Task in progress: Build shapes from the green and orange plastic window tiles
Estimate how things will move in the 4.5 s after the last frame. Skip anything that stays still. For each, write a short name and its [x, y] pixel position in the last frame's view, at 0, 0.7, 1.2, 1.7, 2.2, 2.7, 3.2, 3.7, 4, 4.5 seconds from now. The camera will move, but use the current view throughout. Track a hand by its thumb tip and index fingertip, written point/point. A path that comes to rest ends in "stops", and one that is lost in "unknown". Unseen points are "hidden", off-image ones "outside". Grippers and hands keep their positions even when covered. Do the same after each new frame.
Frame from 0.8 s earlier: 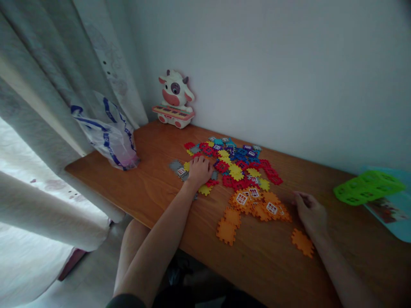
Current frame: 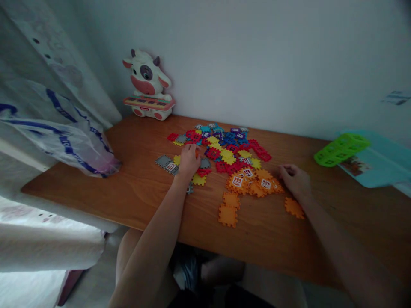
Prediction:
orange window tile: hidden [226, 176] [231, 180] [228, 179] [230, 167] [231, 161] [248, 175] [259, 185] [256, 189] [256, 191]
orange window tile: [237, 181] [237, 181] [237, 181] [235, 178] [236, 169] [239, 162] [253, 173] [269, 187] [264, 192] [263, 193]
orange window tile: [266, 184] [266, 184] [266, 184] [266, 184] [268, 188] [292, 177] [278, 187] [295, 189] [288, 192] [288, 193]
left hand: [197, 155]/[199, 151] [231, 176]/[233, 176] [240, 184]/[237, 178] [238, 181]/[236, 174] [246, 169]/[234, 162] [246, 159]/[239, 156] [259, 169]/[263, 174] [278, 201]/[266, 178] [274, 202]/[258, 185] [273, 198]/[259, 185]
right hand: [279, 167]/[278, 169] [284, 167]/[279, 169] [263, 196]/[268, 175] [260, 187]/[256, 172] [254, 188]/[261, 185] [277, 171]/[276, 176] [263, 182]/[256, 176] [276, 182]/[269, 180] [270, 186]/[262, 183] [268, 186]/[259, 182]

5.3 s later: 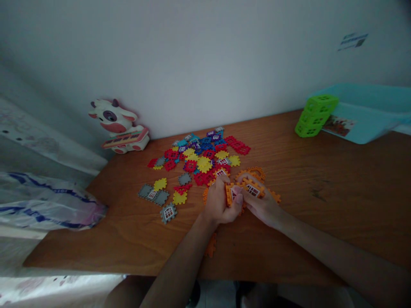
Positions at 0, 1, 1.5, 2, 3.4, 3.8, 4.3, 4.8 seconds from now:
orange window tile: [229, 196] [227, 184] [226, 179] [231, 187] [219, 181] [203, 173] [199, 169] [202, 161]
orange window tile: [236, 196] [234, 197] [234, 179] [238, 184] [230, 178] [210, 165] [206, 164] [206, 168]
orange window tile: [252, 190] [251, 190] [246, 177] hidden hidden [254, 182] [254, 182] hidden
plain orange tile: [211, 246] [211, 246] [211, 246] [211, 246] [211, 246] [208, 249] [215, 224] [232, 225]
right hand: [234, 190]/[239, 187] [232, 188]/[237, 186] [239, 173]/[238, 172] [240, 177]/[236, 176] [240, 173]/[230, 174] [221, 271]/[205, 248] [225, 237]/[226, 225] [226, 199]/[225, 186]

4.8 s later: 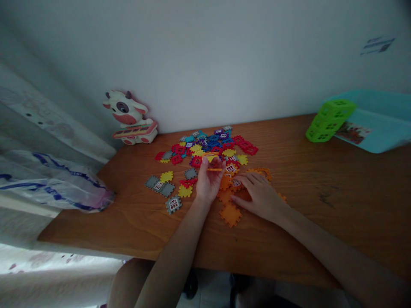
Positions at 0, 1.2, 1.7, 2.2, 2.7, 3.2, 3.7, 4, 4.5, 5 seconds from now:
orange window tile: [211, 157] [217, 167] [216, 165] [222, 168] [229, 170] [263, 152] [283, 153] stops
orange window tile: [215, 164] [226, 176] [226, 174] [230, 175] [235, 175] [267, 146] [281, 162] stops
orange window tile: hidden hidden [267, 174] [258, 180] [258, 186] [280, 165] [293, 165] [298, 177] [274, 174] [270, 173]
orange window tile: hidden hidden hidden hidden hidden [265, 182] [265, 182] [265, 182] [265, 177] [257, 175]
left hand: [206, 155]/[209, 161] [227, 172]/[225, 161] [221, 172]/[221, 159] unknown
right hand: [231, 196]/[231, 183] [249, 169]/[250, 167] [262, 159]/[258, 163] [240, 182]/[243, 174] [245, 188]/[243, 185] [272, 163]/[269, 160] [282, 168]/[282, 163] [283, 177]/[291, 180] [262, 176]/[267, 173] [258, 172]/[258, 170]

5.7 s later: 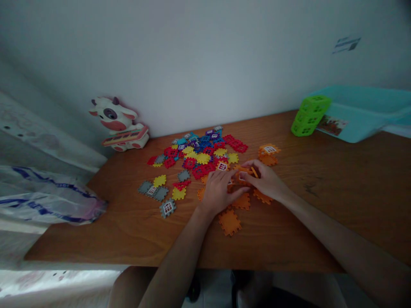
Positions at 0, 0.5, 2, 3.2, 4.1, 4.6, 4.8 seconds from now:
orange window tile: [254, 172] [259, 170] [256, 174] [260, 171] [248, 191] [255, 196] [254, 197]
orange window tile: [243, 170] [243, 173] [243, 168] [253, 161] [239, 182] [239, 187] [238, 188]
orange window tile: [231, 183] [227, 181] [225, 173] [211, 162] [227, 190] stops
left hand: [246, 189]/[239, 172] [239, 186]/[230, 175] [229, 176]/[228, 166] [209, 160]/[209, 162] [242, 198]/[235, 181] [246, 209]/[240, 194] [246, 205]/[236, 199]
right hand: [241, 172]/[242, 168] [242, 168]/[247, 170] [243, 163]/[249, 167] [250, 159]/[254, 159] [237, 182]/[233, 177] [237, 187]/[234, 181] [236, 187]/[234, 183]

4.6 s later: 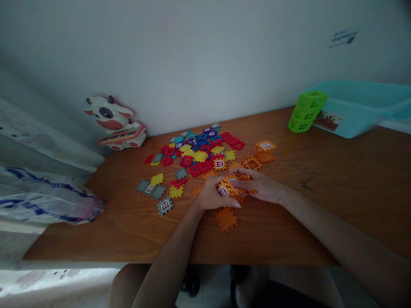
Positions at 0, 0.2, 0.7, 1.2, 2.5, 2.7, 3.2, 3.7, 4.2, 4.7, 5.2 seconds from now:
orange window tile: [250, 192] [249, 193] [242, 182] [243, 178] [243, 178] [243, 176] [249, 171] [236, 167] [241, 162] [243, 163] [238, 174]
orange window tile: [234, 183] [233, 184] [227, 182] [230, 179] [231, 179] [229, 178] [213, 175] [213, 173] [216, 174] [222, 178] [224, 174]
orange window tile: [223, 189] [222, 188] [222, 191] hidden hidden hidden [211, 160] [212, 161] [212, 162] [215, 167] hidden
left hand: [241, 205]/[236, 190] [241, 201]/[232, 195] [225, 174]/[222, 190] [223, 168]/[227, 178] [224, 168]/[224, 168] [222, 164]/[221, 167] [212, 161]/[210, 160] [208, 155]/[219, 159] [203, 153]/[220, 158] [211, 157]/[223, 159] [235, 180]/[228, 162]
right hand: [232, 183]/[230, 178] [232, 184]/[230, 180] [228, 183]/[229, 179] [224, 182]/[229, 179] [225, 180]/[230, 179] [227, 176]/[229, 178] [247, 158]/[239, 164] [237, 163]/[239, 159] [239, 160]/[242, 158] [239, 161]/[242, 160] [235, 170]/[236, 164]

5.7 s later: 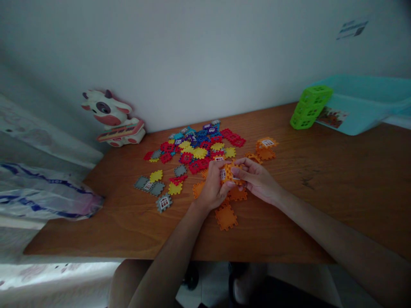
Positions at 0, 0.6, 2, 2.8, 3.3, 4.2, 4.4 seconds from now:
orange window tile: [236, 174] [235, 173] [233, 180] [296, 142] [299, 150] stops
orange window tile: [224, 175] [227, 175] [228, 162] [301, 133] [299, 142] stops
orange window tile: hidden hidden [220, 171] [292, 127] [287, 140] stops
left hand: [235, 181]/[232, 163] [238, 184]/[230, 164] [210, 158]/[229, 157] [212, 157]/[223, 163] [213, 158]/[223, 163] [224, 173]/[221, 167] [224, 174]/[223, 171]
right hand: [233, 170]/[235, 166] [231, 171]/[232, 166] [230, 172]/[232, 168] [305, 138]/[307, 138] unknown

